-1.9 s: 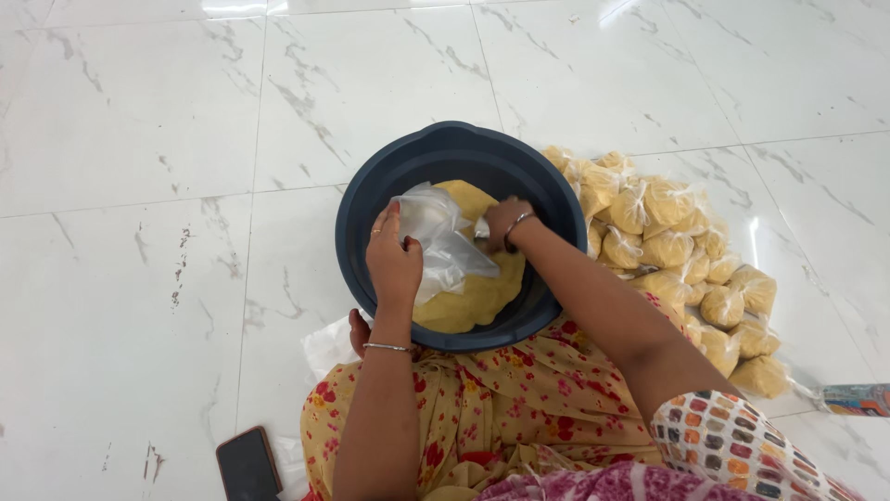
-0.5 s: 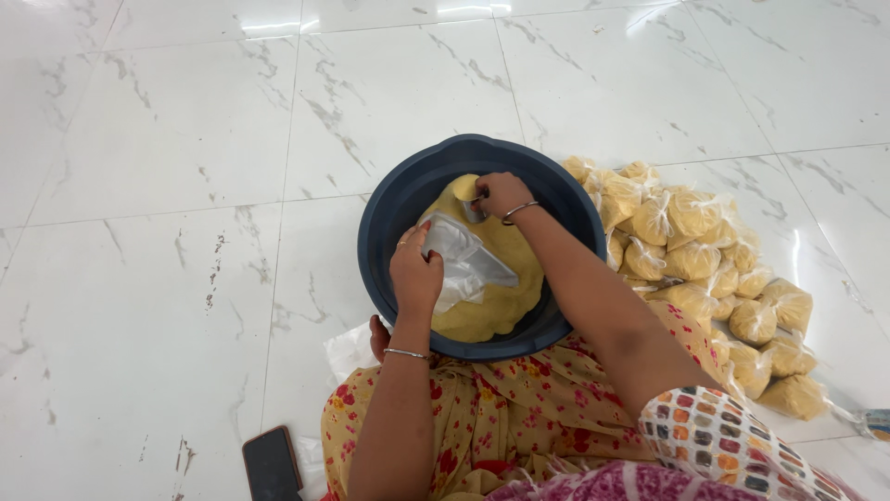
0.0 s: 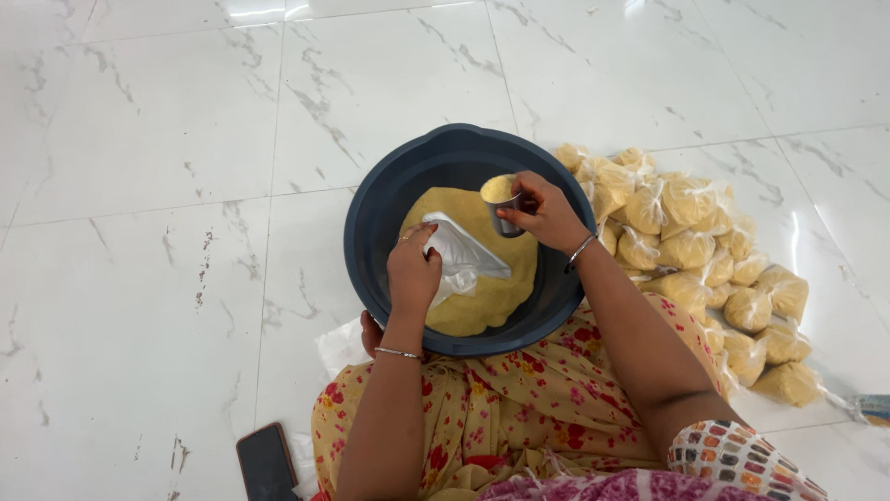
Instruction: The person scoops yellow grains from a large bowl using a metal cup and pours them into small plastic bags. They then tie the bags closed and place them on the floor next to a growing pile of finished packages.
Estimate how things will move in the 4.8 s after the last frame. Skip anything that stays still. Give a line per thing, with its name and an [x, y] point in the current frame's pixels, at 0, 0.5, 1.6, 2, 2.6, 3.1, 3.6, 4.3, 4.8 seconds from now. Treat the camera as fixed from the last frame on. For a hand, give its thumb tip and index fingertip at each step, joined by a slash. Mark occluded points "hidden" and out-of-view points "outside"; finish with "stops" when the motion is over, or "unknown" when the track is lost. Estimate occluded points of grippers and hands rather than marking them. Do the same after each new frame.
small metal cup: [503, 206] [475, 242] [480, 217] [476, 217] [471, 217] [493, 204] [506, 197] [497, 202] [490, 205]
clear plastic bag for grains: [444, 253] [450, 264] [458, 267] [455, 264] [454, 265] [455, 267] [453, 261] [461, 266] [461, 274]
left hand: [431, 251]/[435, 225] [445, 264]/[448, 230] [456, 271]/[449, 223] [453, 270]/[441, 227] [452, 273]/[442, 231] [452, 267]/[441, 223] [446, 263]/[433, 218] [455, 269]/[449, 221] [459, 267]/[458, 232]
right hand: [498, 214]/[514, 198] [479, 265]/[466, 213] [487, 242]/[474, 195] [495, 243]/[497, 218] [468, 220]/[471, 203] [492, 211]/[506, 206] [494, 220]/[517, 200] [483, 251]/[460, 223] [476, 243]/[443, 230]

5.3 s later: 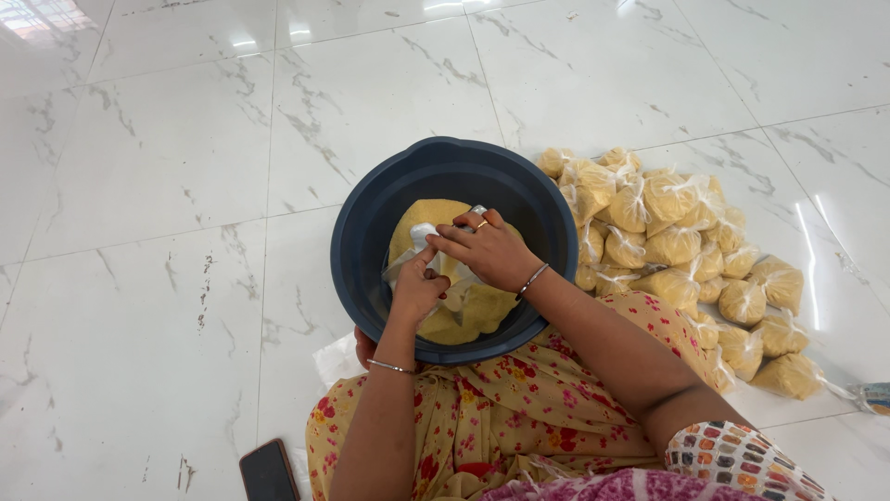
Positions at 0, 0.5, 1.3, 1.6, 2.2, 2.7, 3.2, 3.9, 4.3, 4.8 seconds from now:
small metal cup: [477, 214] [478, 242] [474, 302] stops
clear plastic bag for grains: [452, 284] [447, 284] [460, 278] [453, 274] [460, 271] [459, 266] [452, 265] [440, 278] [463, 279] [465, 278]
left hand: [448, 281]/[437, 241] [438, 281]/[426, 240] [450, 294]/[460, 246] [430, 289]/[453, 270] [454, 301]/[433, 305] [445, 274]/[439, 277] [414, 247]/[424, 270] [392, 247]/[404, 251] [442, 251]/[450, 258] [476, 272]/[458, 269]
right hand: [467, 251]/[429, 239] [481, 267]/[464, 219] [491, 267]/[459, 262] [478, 253]/[463, 253] [479, 245]/[478, 249] [488, 237]/[486, 237] [478, 230]/[485, 227] [464, 271]/[464, 269] [460, 262]/[464, 253] [466, 255]/[463, 250]

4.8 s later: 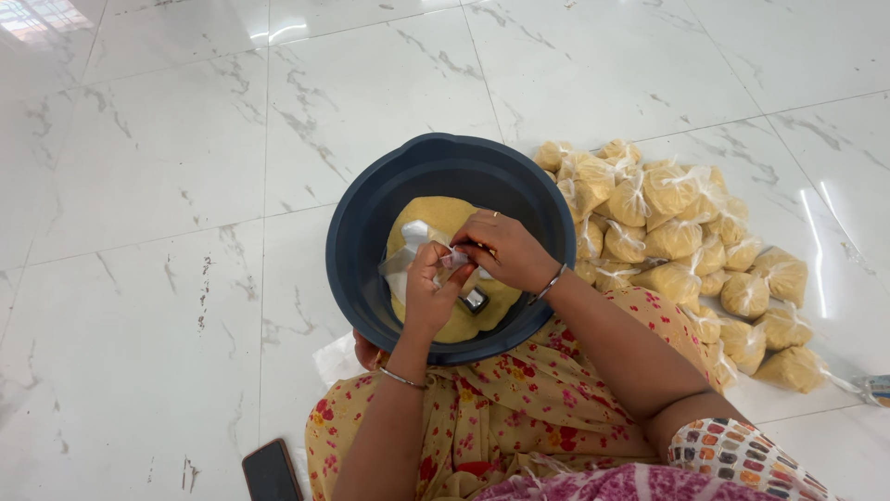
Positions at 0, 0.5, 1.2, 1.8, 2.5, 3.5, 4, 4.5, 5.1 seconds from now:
clear plastic bag for grains: [462, 274] [453, 275] [474, 287] [453, 279] [455, 276] [467, 269] [483, 259] [462, 284] [485, 223]
left hand: [473, 267]/[454, 265] [456, 272]/[450, 262] [450, 262]/[450, 271] [438, 258]/[438, 260] [444, 258]/[434, 258] [463, 255]/[454, 257] [473, 257]/[465, 266] [445, 248]/[443, 226] [467, 257]/[480, 259]
right hand: [462, 250]/[459, 245] [457, 242]/[456, 239] [454, 245]/[454, 245] [449, 264]/[442, 229] [452, 258]/[452, 234] [465, 239]/[467, 237] [491, 228]/[493, 225] [458, 249]/[456, 250] [506, 196]/[505, 194]

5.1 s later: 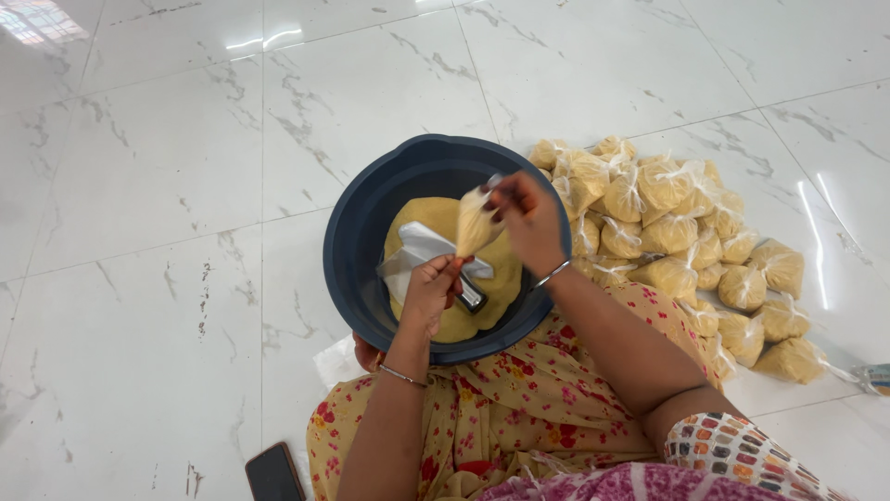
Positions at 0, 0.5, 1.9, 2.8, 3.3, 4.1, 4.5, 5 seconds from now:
clear plastic bag for grains: [476, 223] [714, 192] [720, 271] stops
clear plastic bag for grains: hidden hidden [402, 288] [432, 272] [429, 269] [427, 275] [440, 283] [391, 246]
spare clear plastic bag: hidden hidden [401, 301] [422, 286] [418, 286] [421, 288] [440, 296] [444, 312]
left hand: [460, 257]/[473, 259] [461, 263]/[465, 278] [348, 251]/[353, 247] [419, 252]/[414, 250] [418, 252]/[413, 249] [407, 249]/[407, 241] [414, 250]/[412, 249] [338, 243]/[344, 248]
right hand: [496, 195]/[495, 193] [749, 158]/[749, 151] [392, 270]/[380, 254] [430, 239]/[426, 219] [433, 233]/[435, 226] [435, 253]/[437, 247] [427, 258]/[431, 235] [443, 242]/[441, 234]

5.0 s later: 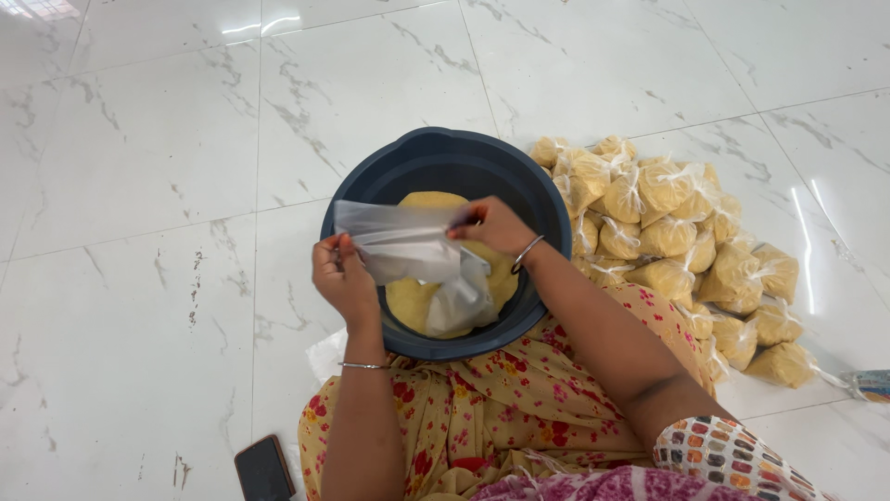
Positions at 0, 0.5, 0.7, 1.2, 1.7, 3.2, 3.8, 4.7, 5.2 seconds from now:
clear plastic bag for grains: [399, 239] [425, 235] [420, 244] [422, 253] [455, 277] [452, 274] [454, 281] [441, 250] [441, 236]
left hand: [346, 234]/[351, 240] [368, 233]/[371, 233] [366, 234]/[370, 240] [396, 243]/[392, 229] [444, 270]/[443, 260] [425, 249]/[410, 253] [435, 243]/[435, 255] [427, 260]/[439, 254] [417, 252]/[414, 245]
right hand: [451, 237]/[449, 230] [468, 195]/[457, 198] [490, 173]/[485, 176] outside [463, 281]/[442, 236] [453, 251]/[481, 242] [444, 255]/[461, 251] [478, 246]/[443, 220] [470, 276]/[430, 250]

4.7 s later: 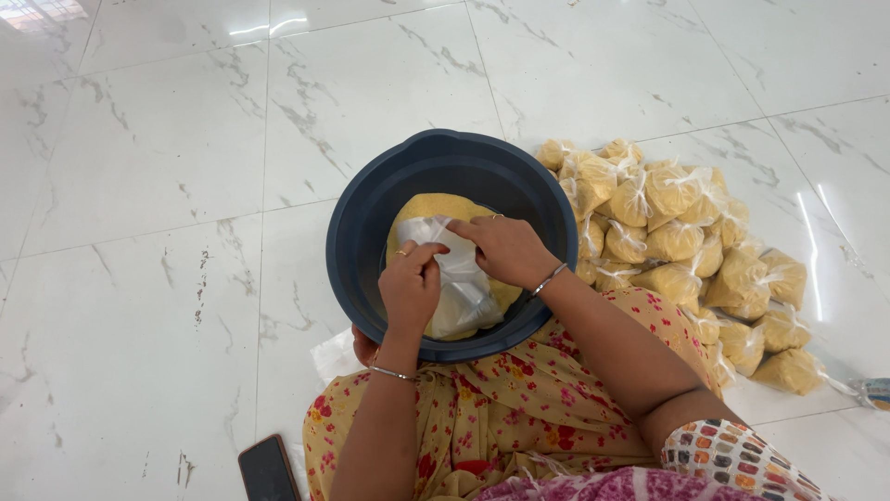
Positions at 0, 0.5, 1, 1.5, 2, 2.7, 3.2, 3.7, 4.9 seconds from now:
small metal cup: hidden hidden hidden hidden [481, 301] [454, 313] [457, 273] [447, 227] [458, 218]
clear plastic bag for grains: [445, 250] [445, 236] [434, 237] [392, 225] [396, 224] [403, 229] [374, 222] [368, 225] [366, 223]
spare clear plastic bag: [460, 309] [460, 309] [460, 309] [460, 309] [435, 296] [462, 202] [462, 202] [448, 203] [474, 277]
left hand: [432, 260]/[443, 255] [421, 252]/[418, 245] [419, 258]/[418, 231] [382, 238]/[381, 223] [386, 241]/[380, 220] [394, 245]/[394, 233] [368, 249]/[360, 225] [359, 255]/[350, 230] [362, 250]/[349, 227]
right hand: [482, 247]/[448, 221] [474, 277]/[433, 250] [474, 231]/[453, 213] [484, 271]/[479, 256] [453, 280]/[445, 274] [468, 326]/[443, 307] [474, 281]/[465, 262] [462, 250]/[447, 214] [462, 233]/[464, 210]

